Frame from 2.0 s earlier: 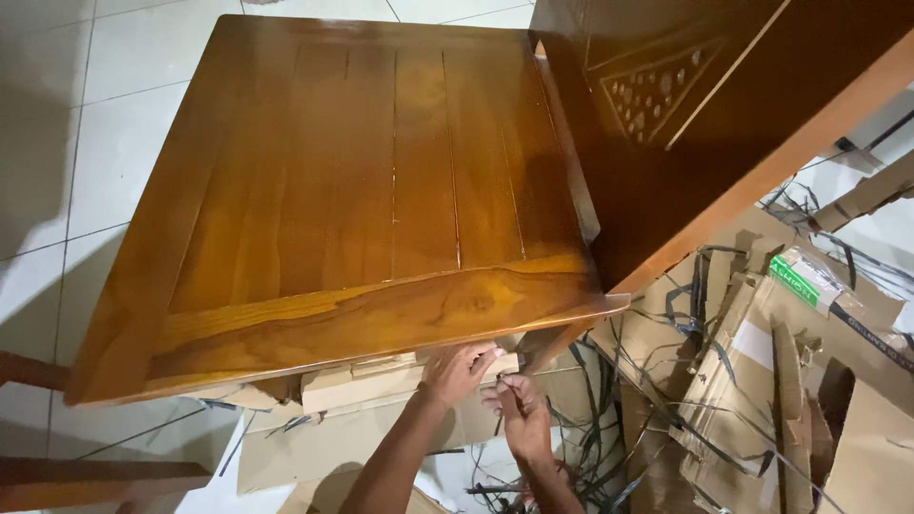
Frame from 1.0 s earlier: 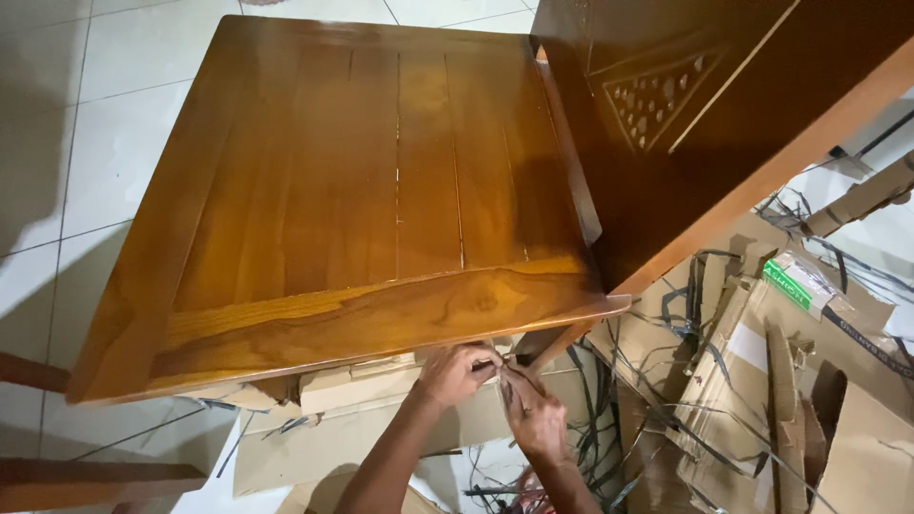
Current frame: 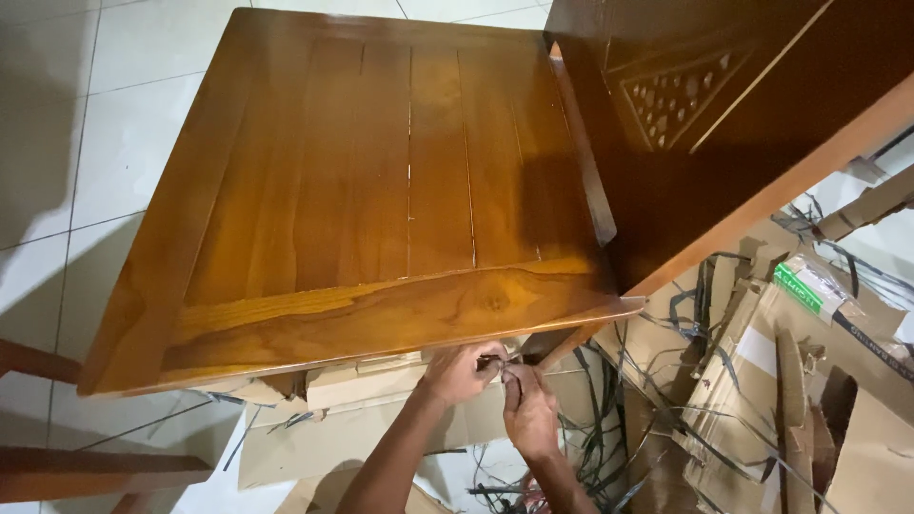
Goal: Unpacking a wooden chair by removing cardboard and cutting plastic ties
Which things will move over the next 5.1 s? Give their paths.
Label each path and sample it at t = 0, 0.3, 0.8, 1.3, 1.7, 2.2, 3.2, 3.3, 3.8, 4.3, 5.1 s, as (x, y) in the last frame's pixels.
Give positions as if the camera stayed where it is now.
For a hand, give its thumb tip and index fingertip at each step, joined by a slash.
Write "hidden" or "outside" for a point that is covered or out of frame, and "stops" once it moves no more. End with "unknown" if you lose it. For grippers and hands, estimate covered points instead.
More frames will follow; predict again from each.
left hand: (493, 366)/(500, 356) (496, 369)/(501, 359) (498, 352)/(495, 345) (494, 342)/(484, 336) (498, 350)/(495, 341) (504, 365)/(499, 358) (494, 348)/(485, 342) (495, 349)/(481, 344) (496, 349)/(496, 345) (500, 360)/(499, 358) (503, 357)/(502, 356)
right hand: (511, 379)/(508, 373) (515, 372)/(510, 368) (512, 371)/(507, 367) (515, 400)/(508, 396) (510, 381)/(505, 380) (514, 392)/(505, 389) (508, 395)/(500, 393) (509, 394)/(501, 393) (501, 390)/(501, 387) (508, 401)/(504, 396) (509, 392)/(503, 392)

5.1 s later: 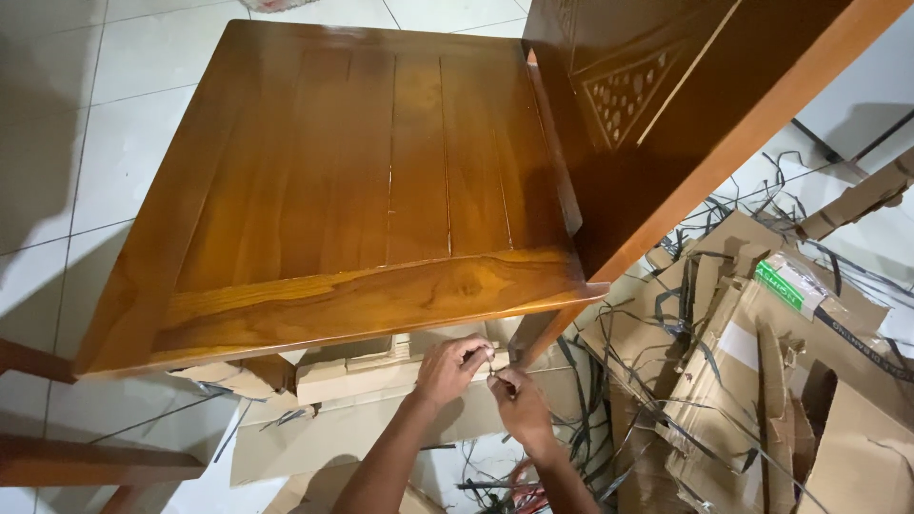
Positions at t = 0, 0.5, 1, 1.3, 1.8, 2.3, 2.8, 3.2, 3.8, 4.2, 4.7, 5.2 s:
left hand: (488, 351)/(489, 351) (489, 353)/(491, 350) (486, 355)/(488, 353) (483, 350)/(485, 350) (486, 363)/(487, 355) (490, 360)/(494, 356) (491, 363)/(495, 360) (488, 365)/(489, 362) stops
right hand: (496, 386)/(491, 386) (499, 388)/(485, 383) (500, 393)/(490, 392) (495, 393)/(489, 388) (498, 398)/(488, 389) (486, 399)/(494, 375) (495, 382)/(489, 373) (502, 375)/(500, 362) (499, 378)/(498, 364) (495, 379)/(494, 367) stops

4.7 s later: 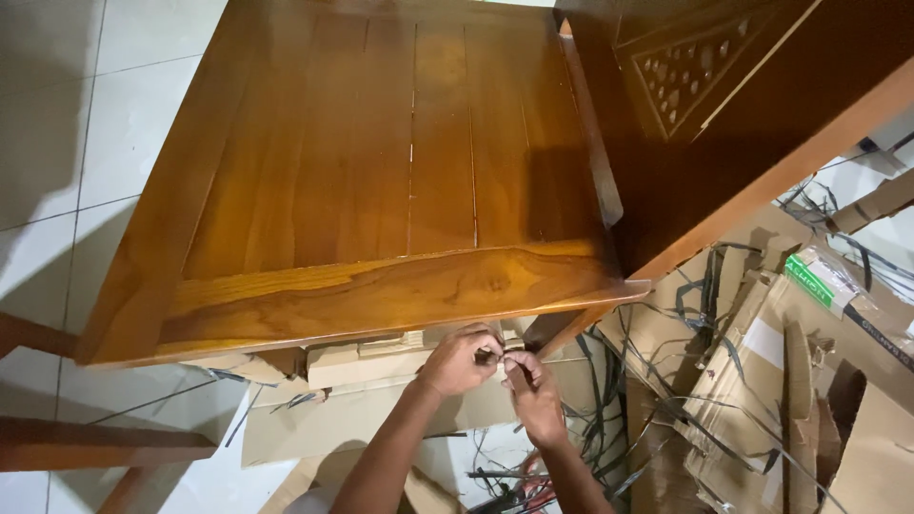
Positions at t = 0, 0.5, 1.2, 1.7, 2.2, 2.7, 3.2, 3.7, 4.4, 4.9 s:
short black plastic tie: hidden hidden hidden hidden hidden hidden hidden (491, 489) (454, 480) (438, 377)
left hand: (493, 362)/(496, 355) (496, 359)/(494, 358) (497, 354)/(497, 349) (498, 353)/(498, 347) (498, 352)/(496, 347) (502, 357)/(506, 340) (485, 462)/(488, 446) (482, 484)/(494, 485) (412, 378)/(395, 337) (395, 360)/(394, 337)
right hand: (509, 367)/(502, 362) (509, 369)/(504, 364) (509, 382)/(508, 382) (504, 379)/(504, 393) (499, 384)/(506, 396) (511, 439)/(516, 455) (550, 404)/(544, 403) (499, 506)/(495, 502) (477, 489)/(475, 487) (447, 386)/(446, 366)

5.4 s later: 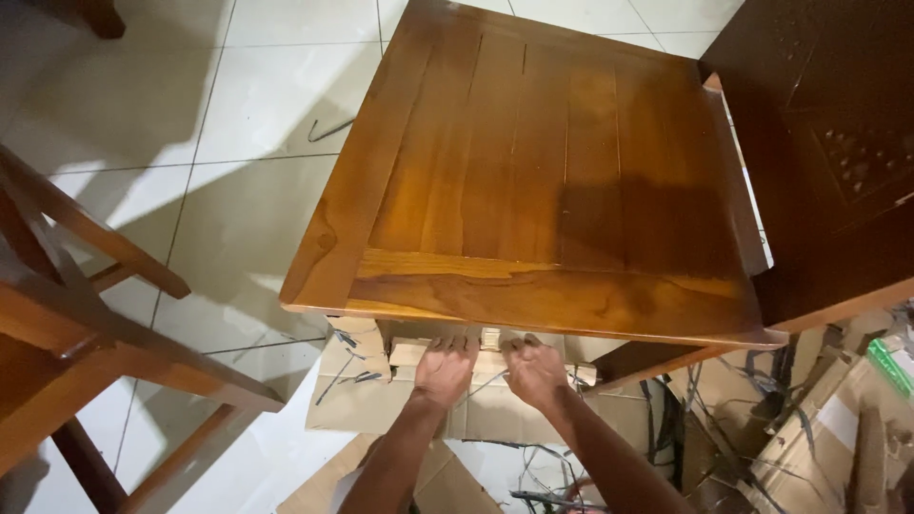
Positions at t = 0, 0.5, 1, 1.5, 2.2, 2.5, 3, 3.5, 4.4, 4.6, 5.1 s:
short black plastic tie: (488, 381) (487, 387) (488, 386) (486, 387) (485, 387) (488, 386) (495, 389) (492, 395) (485, 404) (475, 404) (471, 399)
left hand: (468, 355)/(469, 349) (467, 352)/(470, 346) (446, 361)/(441, 357) (454, 367)/(456, 341) (454, 365)/(457, 343) (452, 364)/(457, 346) (447, 366)/(459, 368) (457, 361)/(471, 336) (479, 371)/(462, 336) (478, 373)/(463, 339) (470, 354)/(460, 338)
right hand: (511, 364)/(513, 355) (507, 374)/(510, 361) (508, 374)/(509, 356) (508, 374)/(508, 356) (507, 371)/(507, 353) (509, 375)/(510, 356) (516, 383)/(526, 374) (502, 414)/(519, 384) (493, 395)/(483, 395) (481, 381)/(473, 385) (473, 389)/(475, 382)

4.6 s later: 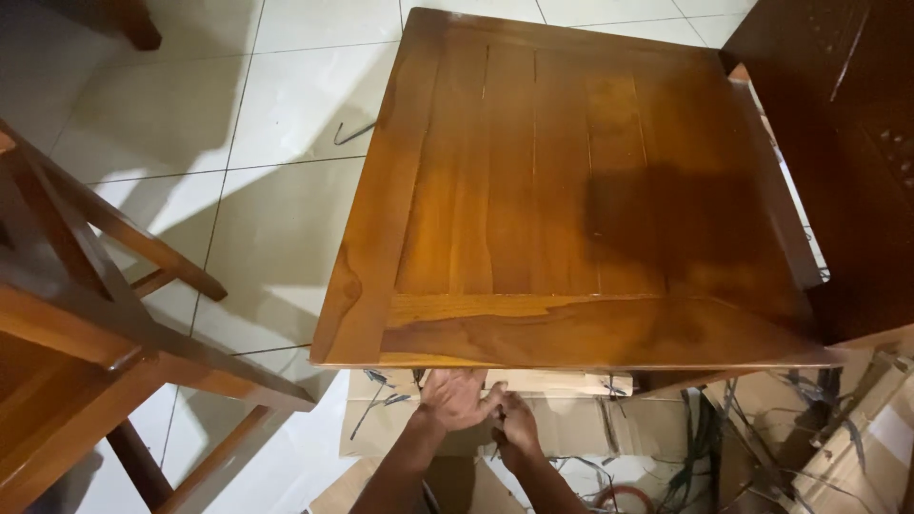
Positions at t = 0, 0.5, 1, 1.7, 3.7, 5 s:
long black plastic tie: hidden hidden hidden hidden outside (527, 414)
folded cardboard strip: (524, 381) hidden hidden (544, 371) (534, 461) (537, 377)
left hand: (502, 389)/(486, 352) (493, 370)/(482, 353) (492, 418)/(468, 417) (498, 353)/(495, 350) outside (483, 373)/(487, 345)
right hand: (505, 393)/(497, 398) (497, 398)/(498, 391) (549, 463)/(540, 463) outside outside (541, 430)/(535, 418)

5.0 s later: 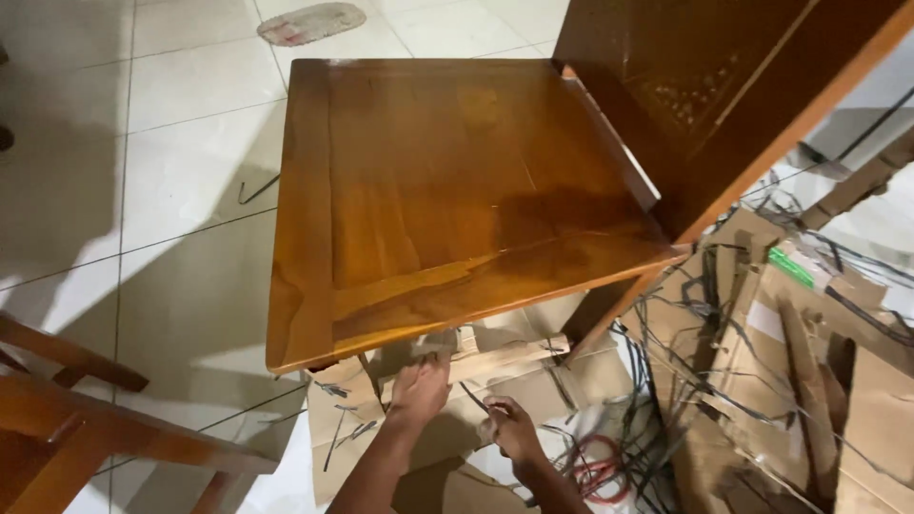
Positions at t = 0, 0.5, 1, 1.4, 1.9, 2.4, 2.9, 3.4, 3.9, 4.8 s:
long black plastic tie: (478, 403) (453, 403) (448, 393) (445, 394) (460, 394) (454, 379) (449, 379) (446, 366) (457, 363) (448, 369)
left hand: (431, 378)/(428, 351) (439, 385)/(432, 358) (442, 392)/(434, 346) (444, 351)/(439, 349) (441, 356)/(440, 355) (448, 369)/(454, 362) (448, 374)/(453, 365) (451, 371)/(443, 364) (446, 367)/(450, 360) (437, 364)/(439, 367)
right hand: (494, 413)/(487, 404) (462, 385)/(461, 377) (451, 376)/(453, 370) (449, 374)/(451, 375) (459, 396)/(452, 393) (457, 401)/(445, 392) (451, 391)/(452, 379) (455, 368)/(463, 364) (459, 371)/(458, 366) (462, 370)/(453, 370)

